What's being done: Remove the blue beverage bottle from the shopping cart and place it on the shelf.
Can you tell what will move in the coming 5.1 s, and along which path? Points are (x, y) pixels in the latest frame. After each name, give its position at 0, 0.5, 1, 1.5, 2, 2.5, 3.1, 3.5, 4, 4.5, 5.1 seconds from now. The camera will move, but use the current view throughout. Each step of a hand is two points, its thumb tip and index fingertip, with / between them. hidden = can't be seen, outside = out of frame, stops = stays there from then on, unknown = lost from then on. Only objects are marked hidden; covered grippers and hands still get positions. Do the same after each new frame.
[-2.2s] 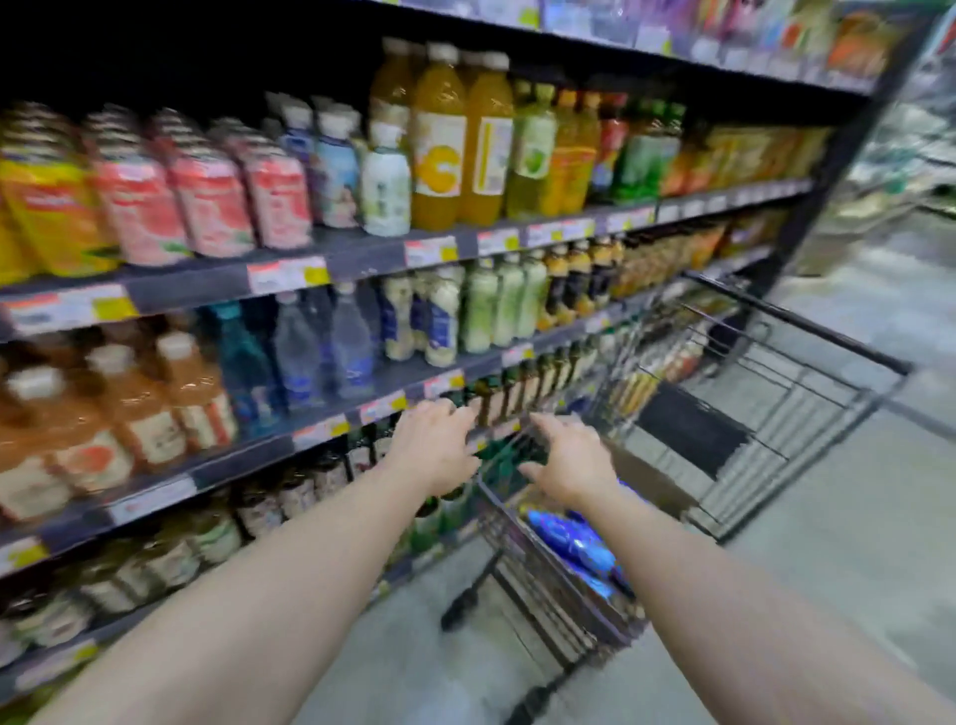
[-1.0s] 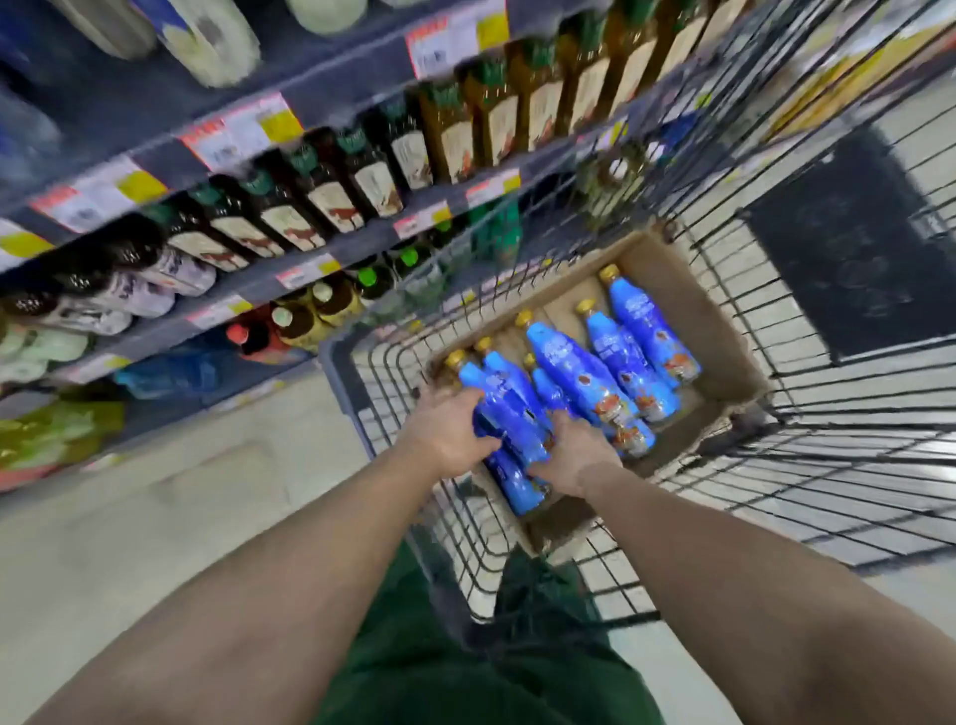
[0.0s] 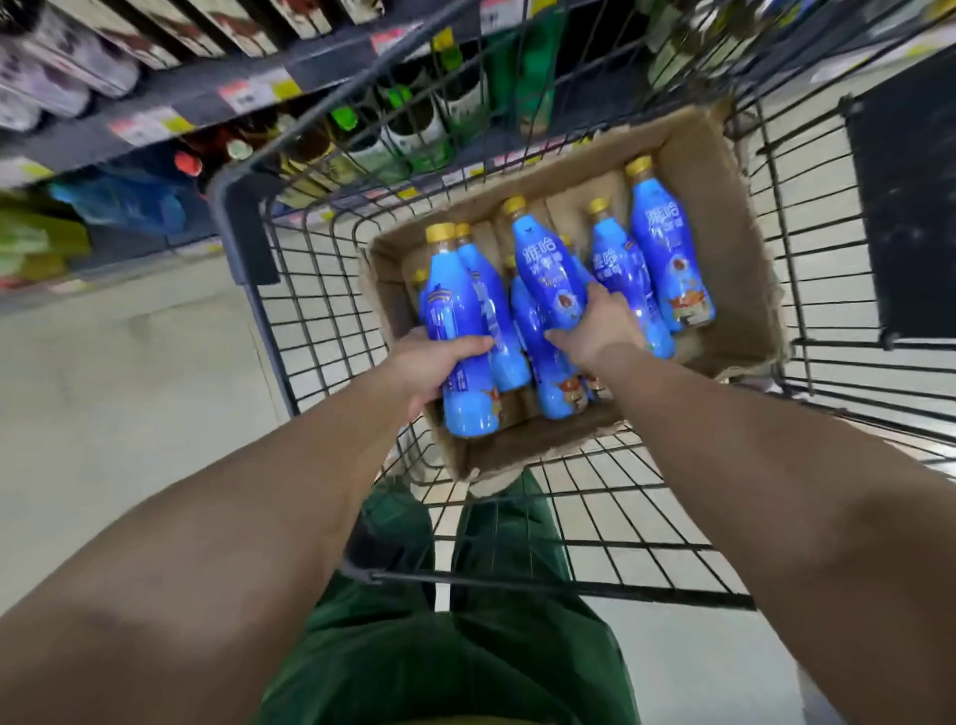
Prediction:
blue iced coffee bottle with gold cap: (457, 332) (347, 334) outside outside hidden hidden hidden hidden hidden hidden hidden
blue iced coffee bottle with gold cap: (550, 274) (412, 318) outside outside hidden hidden hidden hidden hidden hidden hidden
left hand: (490, 349)/(479, 339) (377, 355)/(384, 332) outside outside unknown
right hand: (545, 335)/(584, 293) (420, 409)/(426, 334) outside outside unknown

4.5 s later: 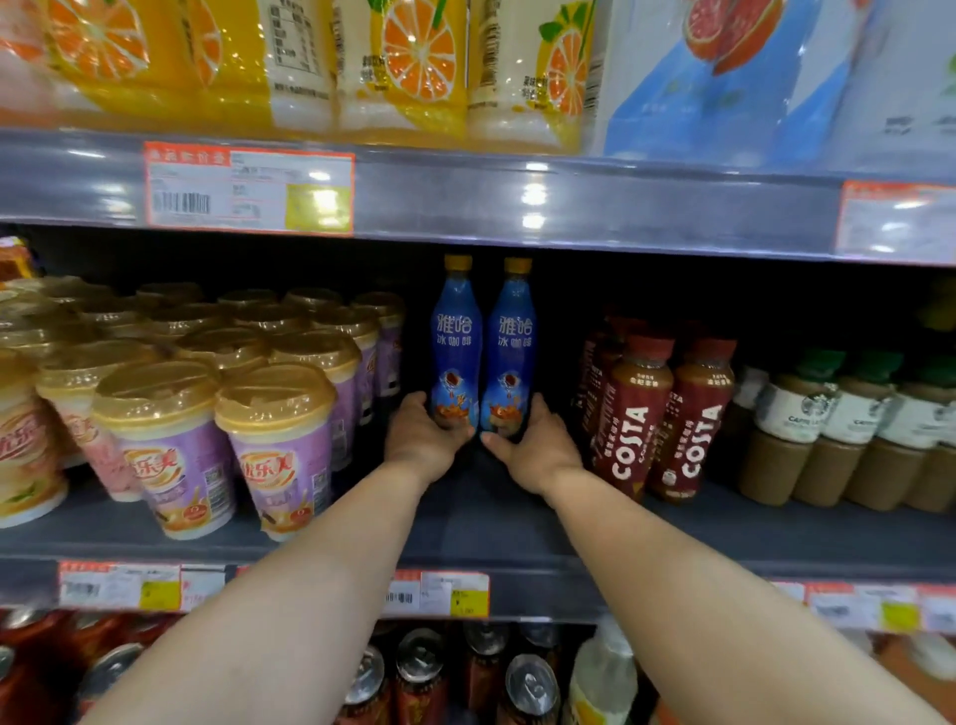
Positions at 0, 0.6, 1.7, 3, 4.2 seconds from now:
blue iced coffee bottle with gold cap: (509, 350) (507, 324) stops
left hand: (471, 430)/(436, 401) outside outside outside outside
right hand: (480, 433)/(528, 393) outside unknown

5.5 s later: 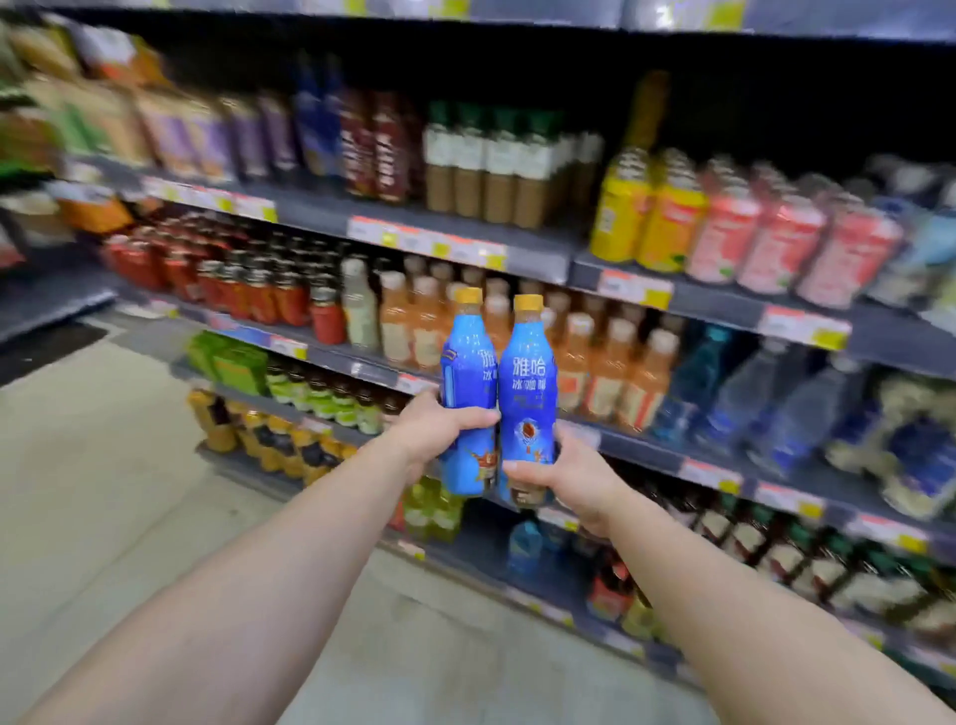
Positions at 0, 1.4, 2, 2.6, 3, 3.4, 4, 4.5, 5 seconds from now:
blue iced coffee bottle with gold cap: (469, 392) (272, 128) (298, 132) (308, 126) (307, 120) (297, 121) stops
blue iced coffee bottle with gold cap: (527, 398) (316, 129) (325, 131) (333, 127) (328, 122) stops
left hand: (504, 423)/(487, 408) (276, 148)/(264, 125) (295, 173)/(289, 154) (306, 174)/(300, 157) (308, 169)/(300, 154) (328, 178)/(326, 153) (721, 576)/(756, 511) outside outside
right hand: (505, 476)/(511, 442) (291, 167)/(319, 145) (303, 169)/(332, 159) (311, 173)/(341, 162) (306, 171)/(341, 159) (334, 188)/(362, 170) (725, 572)/(818, 576) outside outside

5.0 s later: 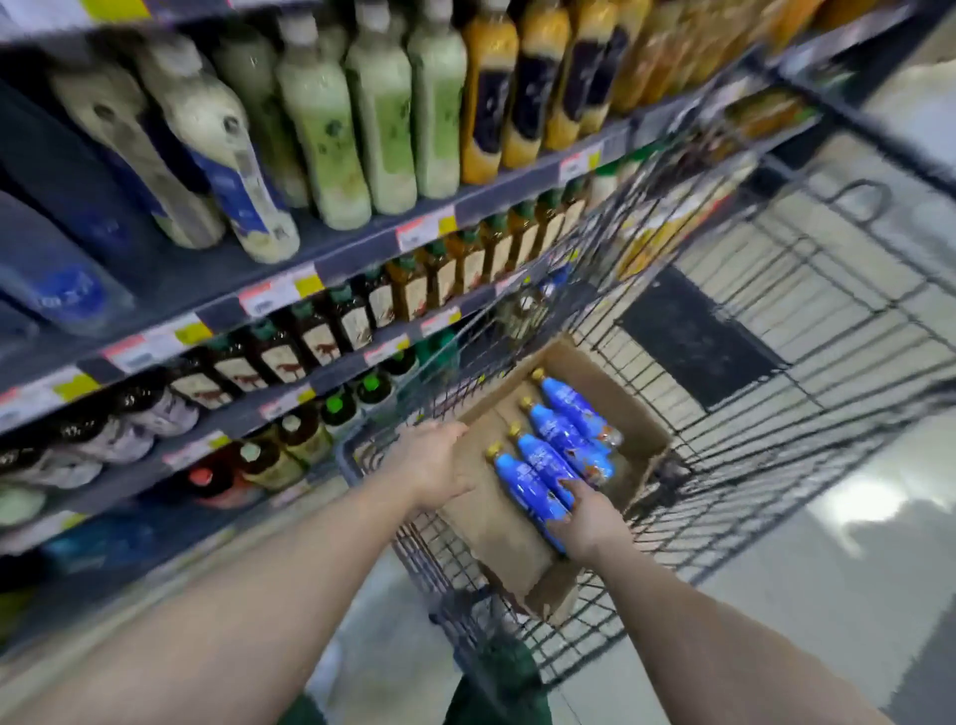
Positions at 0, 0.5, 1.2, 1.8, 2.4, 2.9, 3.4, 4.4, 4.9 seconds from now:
blue iced coffee bottle with gold cap: (530, 495) (524, 482) (504, 487) (473, 484) outside hidden hidden hidden hidden
blue iced coffee bottle with gold cap: (550, 465) (550, 465) (544, 463) (517, 455) outside hidden hidden hidden hidden
left hand: (480, 482)/(463, 424) (511, 505)/(478, 488) (527, 504)/(519, 507) (501, 502)/(492, 499) outside unknown
right hand: (551, 522)/(563, 489) (549, 522)/(554, 504) (560, 498)/(569, 470) (523, 511)/(527, 487) outside unknown

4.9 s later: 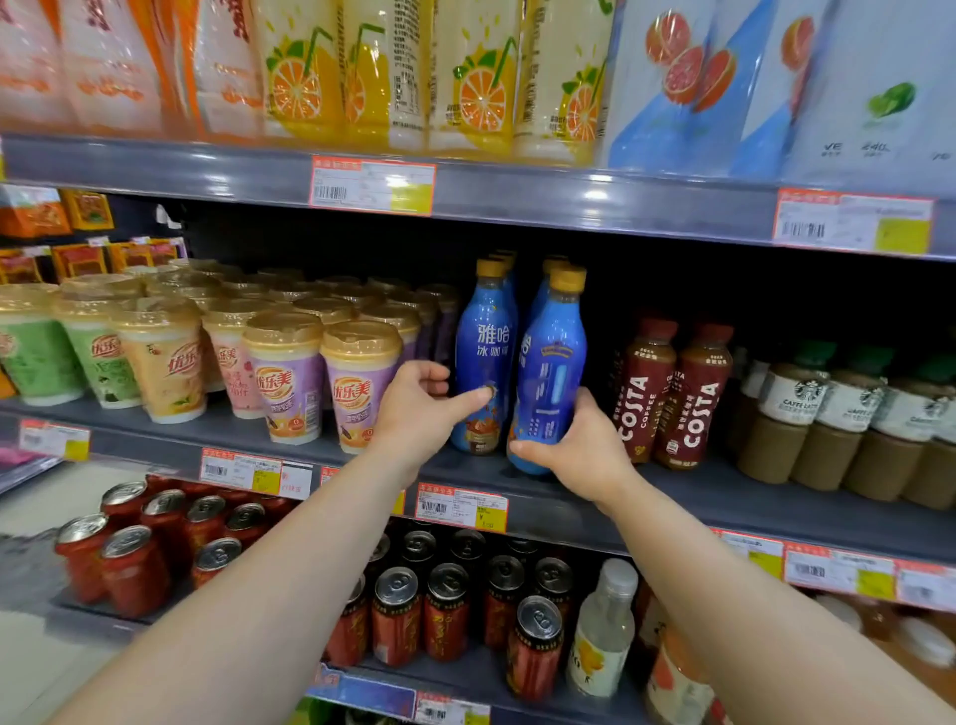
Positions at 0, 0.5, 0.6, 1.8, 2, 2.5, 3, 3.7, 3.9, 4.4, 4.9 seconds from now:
blue iced coffee bottle with gold cap: (548, 371) (547, 368) (543, 363) (542, 353) stops
left hand: (489, 389)/(448, 369) (502, 429)/(442, 382) (503, 430)/(447, 385) (500, 418)/(486, 386) (500, 421)/(486, 389) (581, 449)/(526, 403) outside unknown
right hand: (509, 446)/(545, 395) (496, 433)/(553, 405) (511, 434)/(555, 401) (511, 421)/(532, 396) (507, 418)/(530, 395) (590, 470)/(626, 424) outside unknown

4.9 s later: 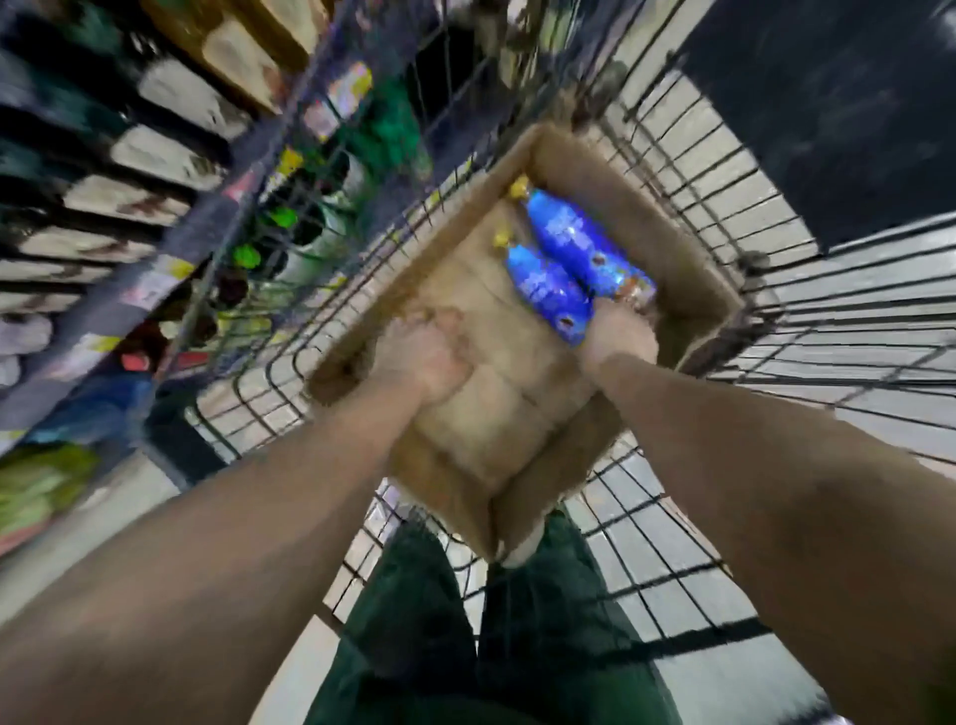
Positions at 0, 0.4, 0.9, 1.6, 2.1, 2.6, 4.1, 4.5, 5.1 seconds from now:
blue iced coffee bottle with gold cap: (547, 290) (508, 325) (449, 369) (30, 655) outside hidden hidden hidden hidden
blue iced coffee bottle with gold cap: (580, 244) (580, 244) (565, 257) outside outside hidden hidden hidden hidden
left hand: (470, 355)/(456, 317) (536, 357)/(521, 347) (485, 394)/(470, 383) outside outside unknown
right hand: (588, 330)/(596, 320) (537, 392)/(533, 369) (566, 301)/(596, 273) outside outside unknown

